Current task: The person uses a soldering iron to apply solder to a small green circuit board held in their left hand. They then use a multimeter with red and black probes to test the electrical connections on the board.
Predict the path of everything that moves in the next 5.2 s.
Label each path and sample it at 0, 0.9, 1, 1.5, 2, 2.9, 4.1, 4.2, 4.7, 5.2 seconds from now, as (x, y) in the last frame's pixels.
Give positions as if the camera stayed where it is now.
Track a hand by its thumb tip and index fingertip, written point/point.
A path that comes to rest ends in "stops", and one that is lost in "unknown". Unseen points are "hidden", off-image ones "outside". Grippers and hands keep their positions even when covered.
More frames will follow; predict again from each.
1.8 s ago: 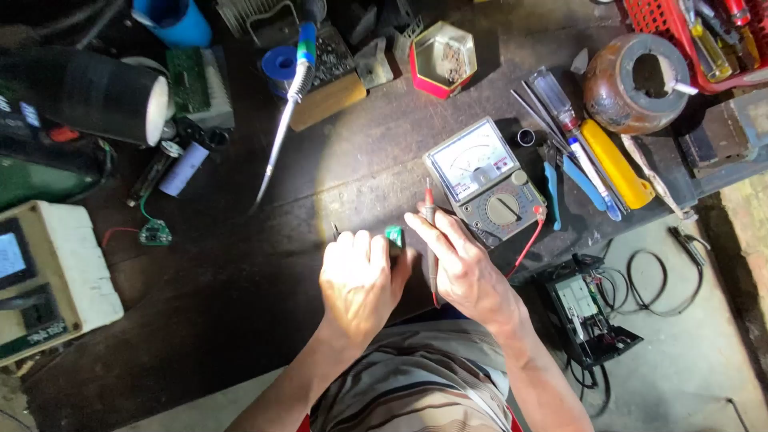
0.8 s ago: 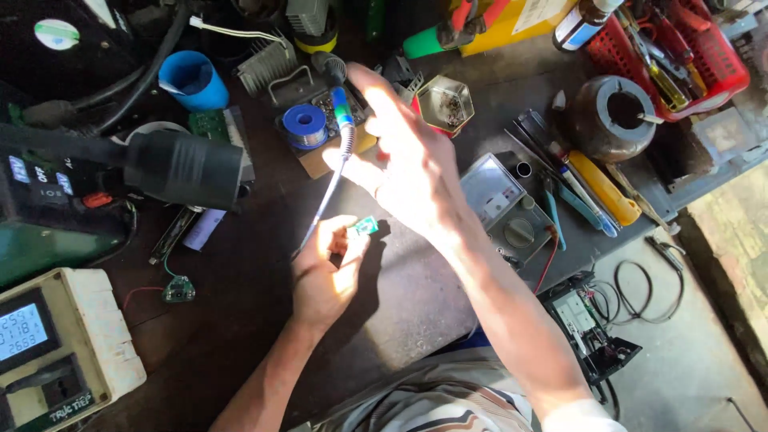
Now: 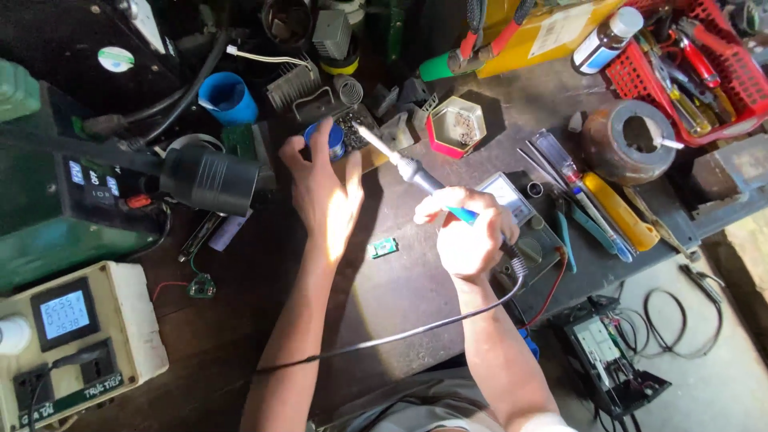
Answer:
small green circuit board: (384, 247) (384, 247) (384, 247) (384, 247) (378, 255) (371, 264) stops
blue-handled soldering iron: (446, 202) (388, 165) (384, 165) (390, 162) (379, 173) (477, 307) (470, 329) (472, 329) (471, 328) (455, 313)
blue solder spool: (324, 138) (331, 241) (330, 241) (330, 234) stops
left hand: (357, 155)/(327, 123) (341, 259)/(326, 239) (341, 261)/(320, 233) (371, 273)/(358, 245) (363, 265)/(361, 256) (359, 269)/(358, 248) (355, 262)/(358, 239) stops
right hand: (488, 213)/(442, 201) (360, 156)/(364, 152) (360, 162)/(369, 151) (359, 157)/(366, 149) (359, 174)/(356, 170) (469, 280)/(445, 297) (455, 304)/(436, 300) (457, 307)/(446, 296) (457, 304)/(439, 301) (429, 296)/(445, 298)

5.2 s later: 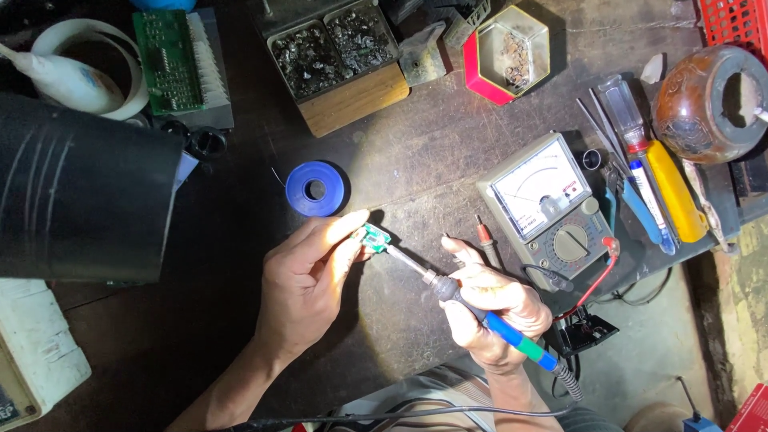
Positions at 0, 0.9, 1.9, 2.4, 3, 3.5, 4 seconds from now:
right hand: (451, 294)/(474, 300) (458, 290)/(462, 314) (453, 293)/(444, 310) (458, 293)/(454, 244) (450, 291)/(466, 304) (451, 288)/(440, 289) (455, 289)/(438, 295)

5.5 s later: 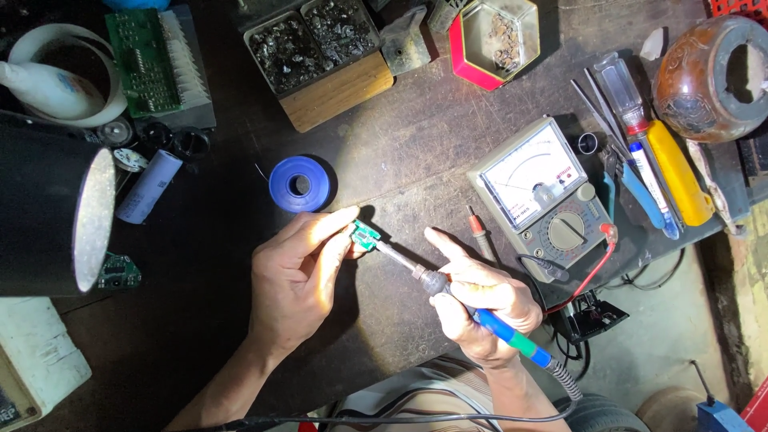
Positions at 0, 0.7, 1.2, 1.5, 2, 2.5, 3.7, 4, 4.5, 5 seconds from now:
blue-handled soldering iron: (470, 311) (471, 311) (504, 315) (495, 311) (479, 326) (475, 318) (473, 322) stops
right hand: (441, 283)/(431, 283) (440, 286)/(433, 303) (470, 297)/(485, 316) (490, 326)/(473, 280) (444, 304)/(466, 306) (459, 287)/(447, 280) (455, 292)/(431, 286) (457, 294)/(433, 288) (456, 293)/(431, 290) (448, 297)/(430, 294)

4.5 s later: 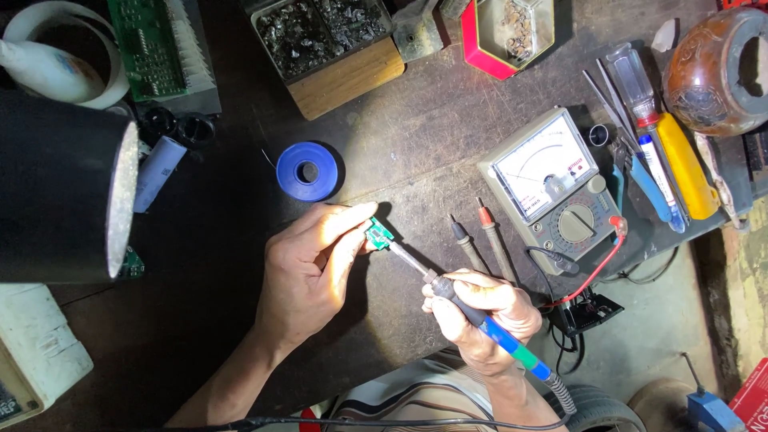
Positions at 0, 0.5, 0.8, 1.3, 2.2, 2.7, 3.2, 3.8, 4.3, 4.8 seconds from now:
blue-handled soldering iron: (476, 318) (476, 319) (477, 319) (479, 320) (483, 325) (479, 321) (496, 321) (492, 309) stops
left hand: (361, 235)/(374, 209) (363, 235)/(379, 210) (363, 235)/(379, 210) (366, 236)/(382, 213) (361, 233)/(374, 211) (364, 234)/(375, 214) (362, 246)/(372, 220) (372, 249)/(374, 233) (374, 251)/(372, 233) (377, 253)/(372, 235)
right hand: (461, 286)/(435, 283) (454, 290)/(435, 286) (450, 292)/(438, 288) (458, 290)/(438, 285) (465, 291)/(435, 289) (454, 291)/(442, 294) (449, 292)/(474, 296) (460, 286)/(468, 280) stops

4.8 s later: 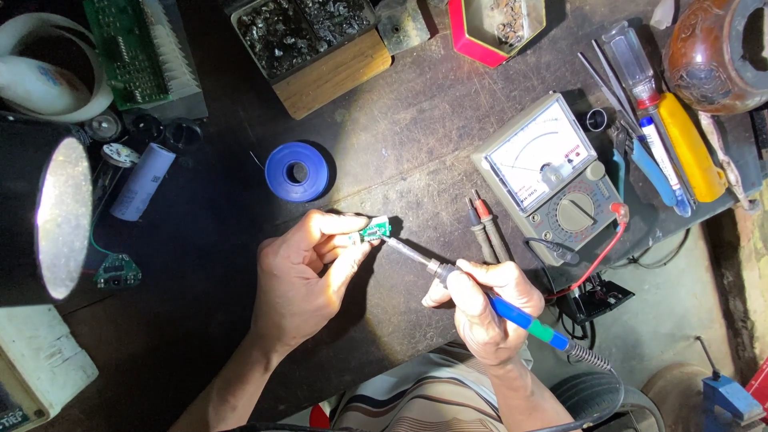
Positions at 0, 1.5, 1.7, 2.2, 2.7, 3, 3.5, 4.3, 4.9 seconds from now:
right hand: (455, 276)/(460, 273) (454, 272)/(462, 274) (456, 272)/(462, 272) (454, 274)/(463, 279) (461, 279)/(468, 278) (443, 273)/(445, 279) (452, 275)/(460, 274) stops

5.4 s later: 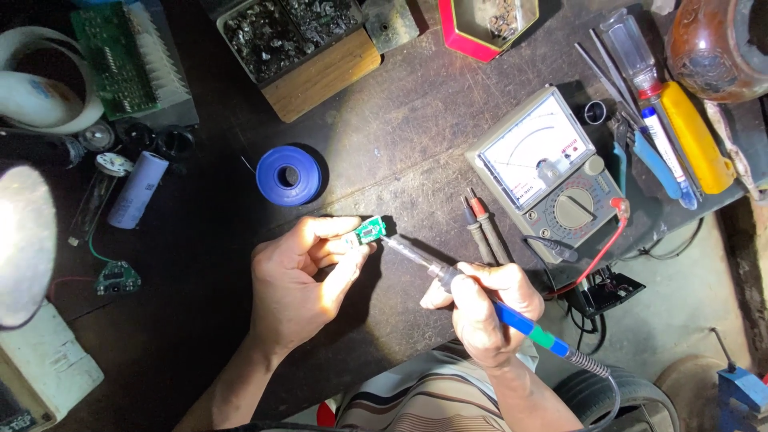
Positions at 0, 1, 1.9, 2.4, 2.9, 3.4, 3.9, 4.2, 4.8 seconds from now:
small green circuit board: (368, 230) (388, 254) stops
blue-handled soldering iron: (490, 306) (207, 218) (325, 12) stops
red multimeter probe: (488, 230) (488, 230) (488, 230) (488, 230) (509, 256) (491, 307) (522, 271) (597, 280) (516, 298)
black multimeter probe: (479, 238) (479, 238) (479, 238) (479, 238) (499, 262) (472, 340) (481, 339) (476, 314) (358, 366)
left hand: (370, 256)/(358, 229) (340, 398)/(281, 372) outside unknown
right hand: (463, 275)/(467, 276) (121, 188)/(154, 184) (332, 95)/(373, 51) (530, 315)/(553, 309) (497, 280)/(517, 252) (471, 355)/(459, 331) (524, 301)/(519, 263) (573, 304)/(593, 280) (472, 326)/(492, 304)

